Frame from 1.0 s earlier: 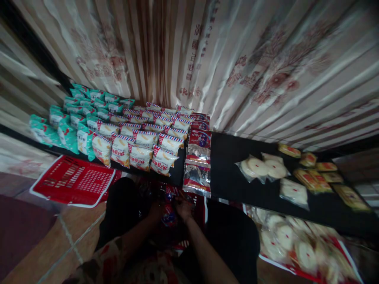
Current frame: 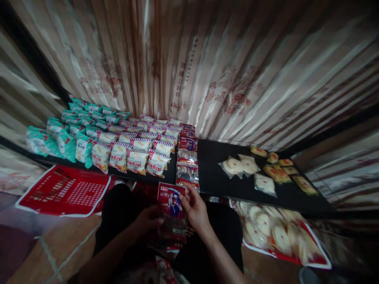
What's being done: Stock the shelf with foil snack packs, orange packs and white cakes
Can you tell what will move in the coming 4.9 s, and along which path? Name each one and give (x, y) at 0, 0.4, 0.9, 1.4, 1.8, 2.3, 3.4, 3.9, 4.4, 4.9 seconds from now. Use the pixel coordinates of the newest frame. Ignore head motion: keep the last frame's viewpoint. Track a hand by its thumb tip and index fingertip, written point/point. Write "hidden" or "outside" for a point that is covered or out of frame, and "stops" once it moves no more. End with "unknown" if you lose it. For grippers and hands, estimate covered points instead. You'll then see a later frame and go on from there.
red and silver foil snack pack: (172, 211) (194, 208) (227, 213) (199, 165) (192, 166) (189, 167) (187, 163) stops
red and silver foil snack pack: hidden hidden hidden hidden hidden hidden (158, 219) (161, 225) (161, 221) (179, 208)
left hand: (166, 221)/(169, 213) (188, 211)/(186, 211) (209, 229)/(207, 207) (188, 187)/(193, 175) (181, 189)/(185, 179) (180, 190)/(184, 179) (150, 210)/(152, 202) (162, 221)/(163, 218) (156, 198)/(159, 204) (174, 215)/(171, 218)
right hand: (181, 196)/(182, 184) (201, 201)/(199, 192) (229, 210)/(231, 206) (202, 162)/(210, 154) (195, 163)/(203, 155) (193, 165)/(196, 158) (161, 222)/(156, 217) (161, 232)/(160, 232) (169, 207)/(165, 211) (194, 189)/(188, 195)

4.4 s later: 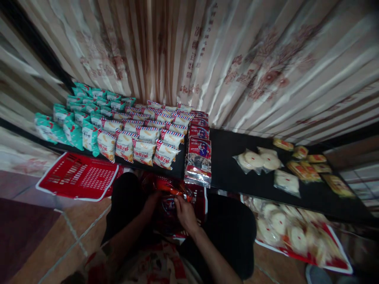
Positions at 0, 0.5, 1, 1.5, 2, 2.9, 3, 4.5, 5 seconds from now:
red and silver foil snack pack: (168, 211) (188, 206) (212, 200) (221, 166) (211, 134) (202, 127) stops
red and silver foil snack pack: hidden hidden hidden hidden hidden hidden hidden (172, 208) (180, 206)
left hand: (163, 190)/(166, 194) (182, 211)/(179, 213) (204, 200)/(202, 203) (213, 169)/(214, 164) (212, 163)/(212, 148) (207, 149)/(204, 140) (206, 149)/(203, 139) (165, 208)/(170, 204) (173, 209)/(179, 209)
right hand: (176, 198)/(173, 201) (206, 186)/(198, 191) (230, 187)/(220, 186) (230, 176)/(231, 167) (218, 138)/(220, 135) (208, 133)/(209, 127) (208, 133)/(209, 129) (178, 201)/(175, 194) (185, 195)/(181, 190)

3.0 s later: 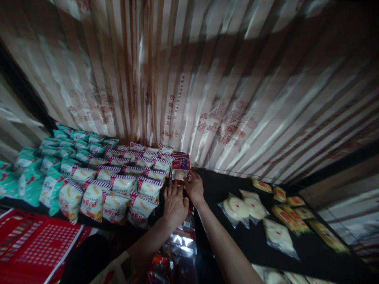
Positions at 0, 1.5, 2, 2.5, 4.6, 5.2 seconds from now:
red and silver foil snack pack: hidden outside outside outside (212, 230) (206, 191)
left hand: (185, 198)/(182, 186) outside outside (149, 280)/(148, 267) (196, 240)/(190, 219) (192, 218)/(196, 203)
right hand: (187, 178)/(188, 172) (155, 280)/(152, 265) (167, 265)/(162, 256) (163, 271)/(156, 271) (225, 245)/(222, 224) (214, 196)/(212, 190)

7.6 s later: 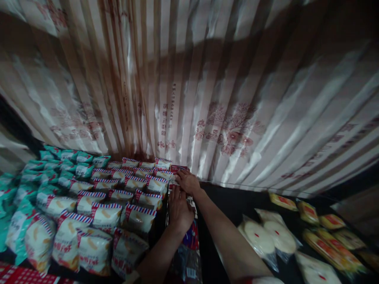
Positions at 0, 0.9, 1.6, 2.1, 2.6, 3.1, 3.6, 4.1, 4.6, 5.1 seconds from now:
red and silver foil snack pack: hidden hidden outside outside outside outside outside outside (200, 219) (184, 185)
left hand: (187, 206)/(186, 192) (194, 222)/(198, 205) outside unknown

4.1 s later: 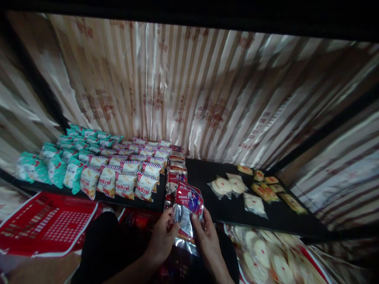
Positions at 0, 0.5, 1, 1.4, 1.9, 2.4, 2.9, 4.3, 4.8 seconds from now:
red and silver foil snack pack: (187, 217) (190, 172) (180, 155) (177, 156) stops
left hand: (178, 223)/(177, 211) (186, 195)/(187, 178) (182, 175)/(183, 164) (180, 174)/(180, 164) (179, 174)/(179, 165) (179, 173)/(180, 165) (179, 172)/(181, 166) (158, 244)/(161, 244) unknown
right hand: (194, 214)/(195, 205) (195, 173)/(201, 166) (184, 155)/(185, 151) (182, 156)/(182, 153) (181, 158)/(182, 155) (175, 154)/(175, 151) (173, 154)/(175, 151) (161, 247)/(156, 243) unknown

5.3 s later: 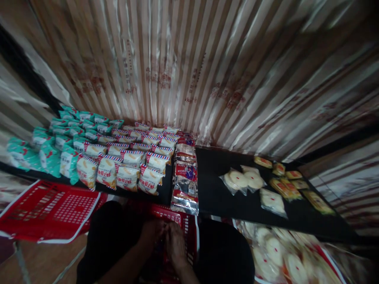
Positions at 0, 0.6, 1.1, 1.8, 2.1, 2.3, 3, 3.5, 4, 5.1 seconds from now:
red and silver foil snack pack: (163, 241) (157, 269) (173, 251) (197, 219) (202, 214) (203, 224) (216, 214) (204, 176) (189, 159) (186, 158)
right hand: (170, 232)/(165, 234) (186, 247)/(181, 250) (203, 216)/(208, 194) (209, 209)/(205, 205) (225, 204)/(230, 191) (224, 218)/(229, 199) (211, 231)/(207, 221) (211, 172)/(208, 170) (196, 155)/(199, 150) (193, 157)/(194, 151)

